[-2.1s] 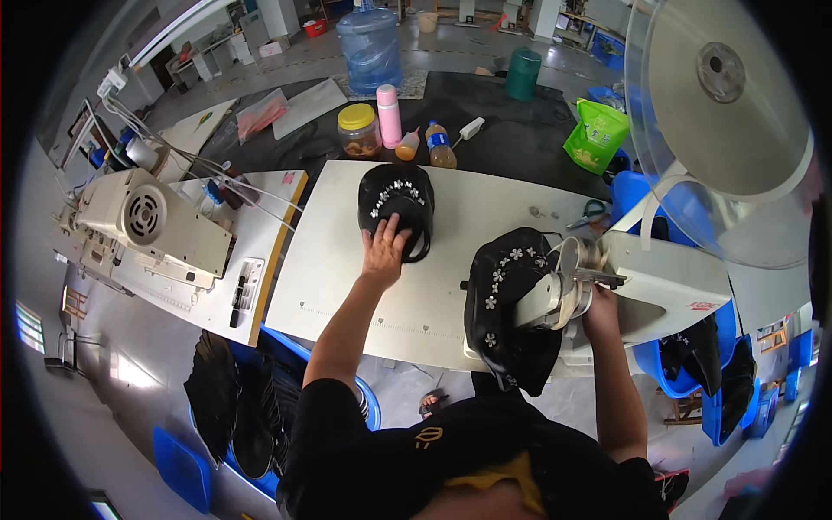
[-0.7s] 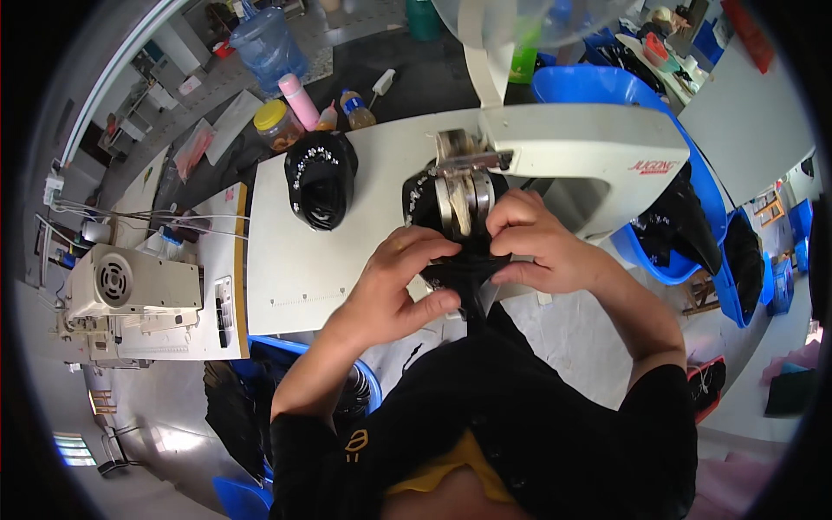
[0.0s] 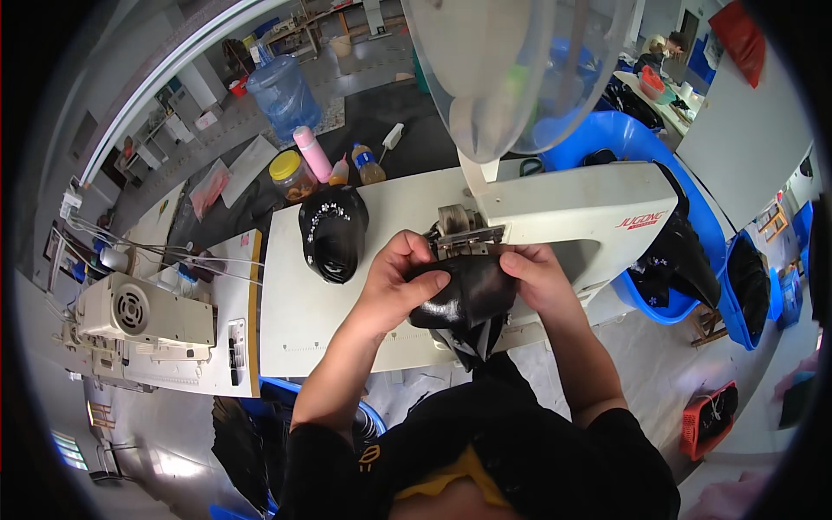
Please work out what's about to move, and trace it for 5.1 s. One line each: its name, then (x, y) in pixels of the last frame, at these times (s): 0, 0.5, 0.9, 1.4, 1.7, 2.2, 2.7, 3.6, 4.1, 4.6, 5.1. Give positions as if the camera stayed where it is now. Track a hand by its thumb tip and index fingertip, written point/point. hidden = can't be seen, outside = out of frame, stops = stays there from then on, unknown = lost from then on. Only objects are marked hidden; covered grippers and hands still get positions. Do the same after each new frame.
black flowered shoe upper: (462, 292) (428, 218) (342, 182) (331, 238) stops
black flowered shoe upper: hidden (453, 298) (453, 298) (453, 298) (457, 309) (468, 329) (466, 284) (466, 281) (471, 299) (470, 332) (469, 327)
left hand: (445, 277)/(423, 260) (433, 184)/(436, 181) (366, 229)/(360, 207) (354, 280)/(349, 252) (393, 290)/(381, 263) (453, 354)/(453, 330) (434, 270)/(427, 258) (432, 249)/(416, 251) (445, 281)/(437, 265) (461, 353)/(459, 331) (464, 351)/(460, 335)
right hand: (505, 257)/(495, 251) (501, 184)/(484, 176) (498, 179)/(487, 174) (534, 288)/(532, 278) (500, 332)/(488, 313) (495, 339)/(507, 313) (505, 253)/(491, 242) (499, 241)/(489, 217) (505, 258)/(494, 252) (495, 343)/(491, 324) (489, 329)/(495, 324)

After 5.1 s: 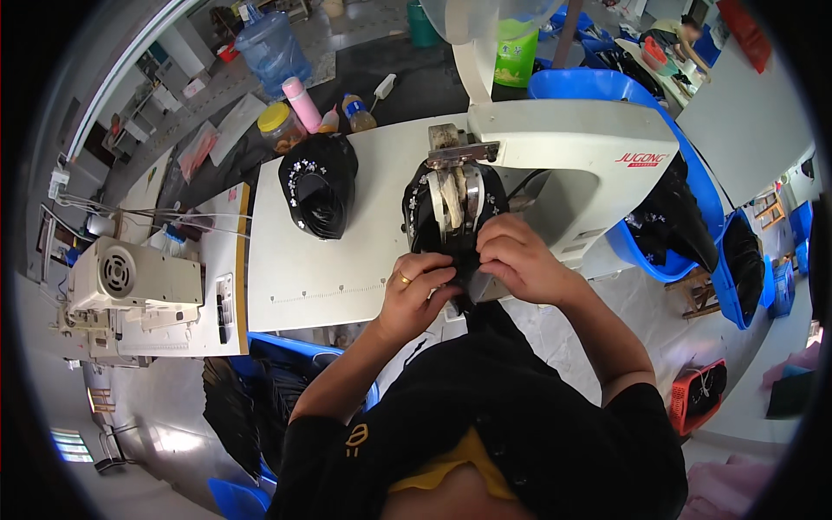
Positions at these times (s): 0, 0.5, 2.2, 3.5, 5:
black flowered shoe upper: (462, 266) (467, 252) (329, 201) (310, 191) hidden
black flowered shoe upper: hidden hidden (440, 240) (450, 196) (307, 198)
left hand: (457, 292)/(452, 273) (437, 241)/(429, 237) (342, 239)/(342, 220) (410, 164)/(404, 163) (334, 222)/(313, 209)
right hand: (483, 267)/(489, 260) (495, 235)/(501, 224) (522, 221)/(521, 219) (497, 152)/(484, 137) (495, 282)/(483, 256)

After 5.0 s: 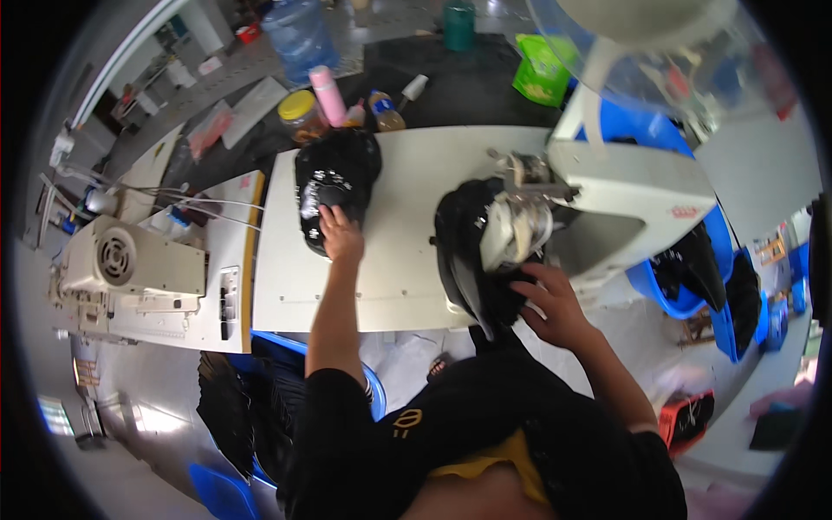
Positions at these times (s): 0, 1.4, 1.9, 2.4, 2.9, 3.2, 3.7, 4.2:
stack of black flowered shoe uppers: (337, 179) (337, 179) (337, 179) (337, 179) (337, 179) (337, 179) (323, 193) (331, 199)
black flowered shoe upper: (330, 195) (389, 204) (389, 204) (389, 204) hidden hidden hidden hidden
black flowered shoe upper: (471, 260) (522, 277) (535, 256) (473, 173) (374, 156) (343, 231) (332, 215) (350, 225)
left hand: (354, 222)/(334, 207) (492, 253)/(483, 247) (493, 215)/(475, 211) (464, 134)/(463, 130) (409, 224)/(410, 215) (378, 280)/(362, 247) (357, 252)/(335, 229) (375, 262)/(348, 239)
right hand: (526, 308)/(521, 283) (550, 267)/(558, 256) (575, 222)/(565, 208) (560, 156)/(544, 144) (532, 142)/(519, 131) (549, 217)/(543, 210) (375, 336)/(372, 325) (393, 152)/(392, 163)

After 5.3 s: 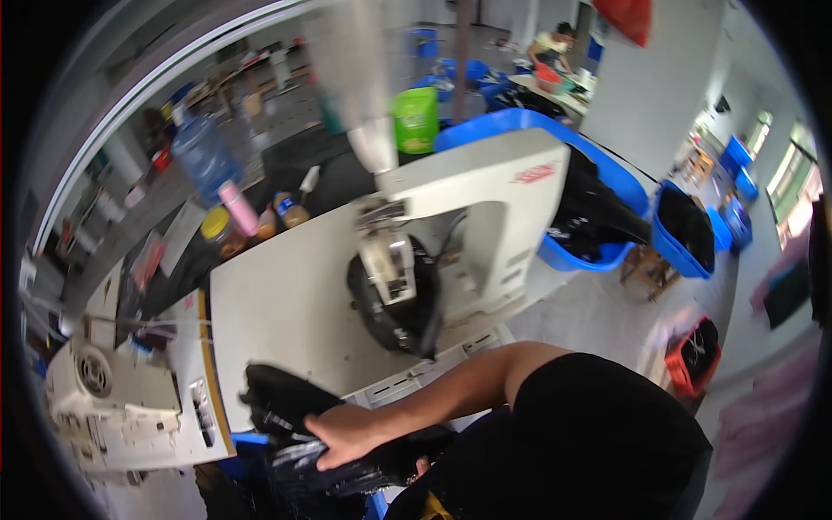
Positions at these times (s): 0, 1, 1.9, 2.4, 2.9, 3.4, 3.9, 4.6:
stack of black flowered shoe uppers: (331, 435) (592, 186) (592, 216) stops
black flowered shoe upper: (397, 312) (397, 312) (397, 312) (425, 324) (416, 293) (355, 234) (295, 293) (287, 284)
left hand: (426, 439)/(411, 432) (569, 224)/(553, 220) (403, 379)/(393, 371) (409, 343)/(411, 331) (392, 301)/(378, 278) (348, 222)/(338, 198) (292, 318)/(293, 317) (410, 350)/(415, 337)
right hand: (325, 460)/(322, 427) (565, 185)/(568, 166) (596, 167)/(594, 162) (448, 328)/(443, 313) (439, 266)/(438, 265) (415, 193)/(402, 186) (447, 303)/(442, 288) (450, 329)/(447, 320)

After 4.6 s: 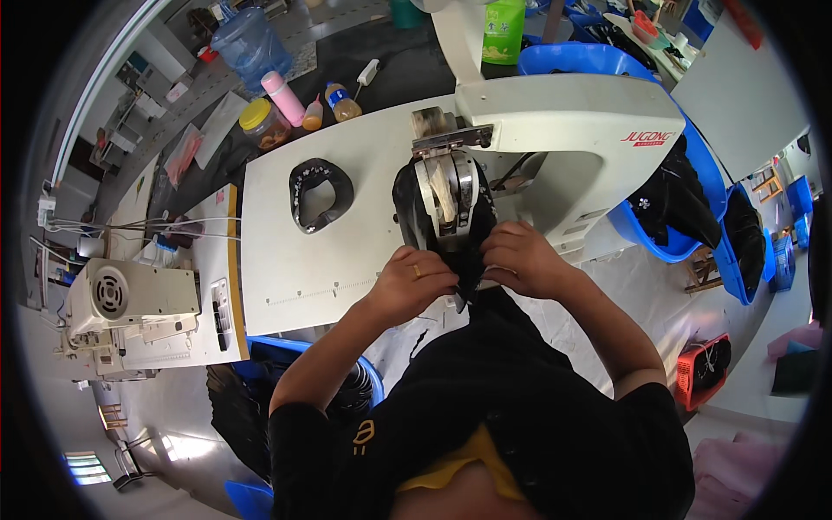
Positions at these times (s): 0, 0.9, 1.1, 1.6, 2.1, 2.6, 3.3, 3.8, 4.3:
black flowered shoe upper: (463, 263) (470, 260) (477, 220) (411, 160) (333, 106) (312, 193) (318, 198) stops
black flowered shoe upper: hidden hidden hidden (428, 242) (428, 242) (428, 242) (467, 266) (463, 270) (462, 261)
left hand: (445, 289)/(453, 278) (433, 253)/(427, 245) (417, 202)/(400, 194) (384, 126)/(379, 121) (333, 105)/(326, 86) (327, 224)/(327, 205) (452, 296)/(453, 282) (444, 291)/(445, 281) (435, 262)/(429, 236)
right hand: (494, 274)/(493, 264) (495, 268)/(494, 245) (509, 190)/(496, 185) (493, 118)/(474, 110) (485, 80)/(467, 77) (494, 274)/(486, 247) (496, 286)/(492, 264) (484, 284)/(480, 259) (500, 247)/(500, 239)

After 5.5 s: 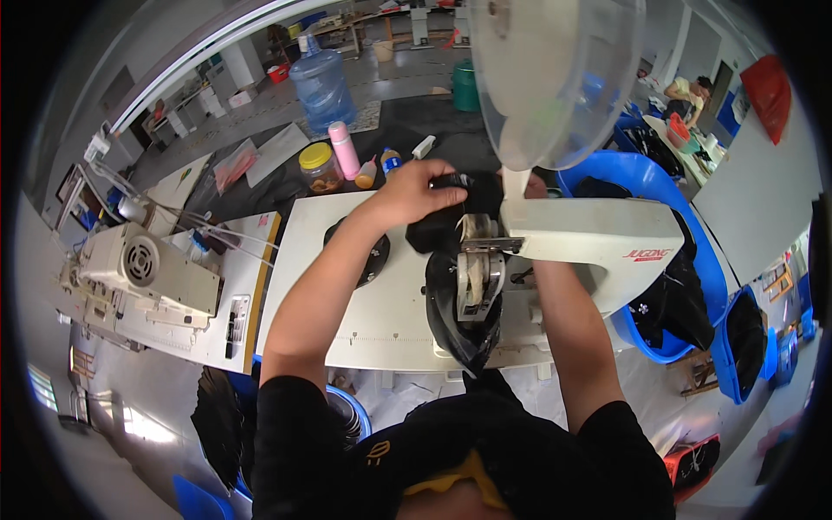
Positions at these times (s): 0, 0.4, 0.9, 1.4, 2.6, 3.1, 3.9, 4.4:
black flowered shoe upper: (449, 214) (346, 241) (362, 252) (362, 252) (362, 252) (362, 252) hidden hidden
black flowered shoe upper: (462, 325) (462, 325) (462, 327) (475, 339) (487, 278) (441, 190) (354, 247) (359, 254)
black flowered shoe upper: hidden hidden hidden hidden hidden (451, 313) (451, 313) (468, 336)
left hand: (457, 193)/(453, 182) (363, 271)/(366, 269) (409, 306)/(409, 282) (458, 353)/(465, 340) (440, 252)/(426, 248) (440, 191)/(434, 178) (365, 294)/(350, 266) (458, 372)/(469, 366)
right hand: (515, 176)/(503, 172) (524, 258)/(521, 253) (500, 344)/(495, 330) (488, 351)/(488, 331) (522, 242)/(510, 228) (470, 163)/(464, 168) (503, 357)/(496, 344) (504, 367)/(495, 361)

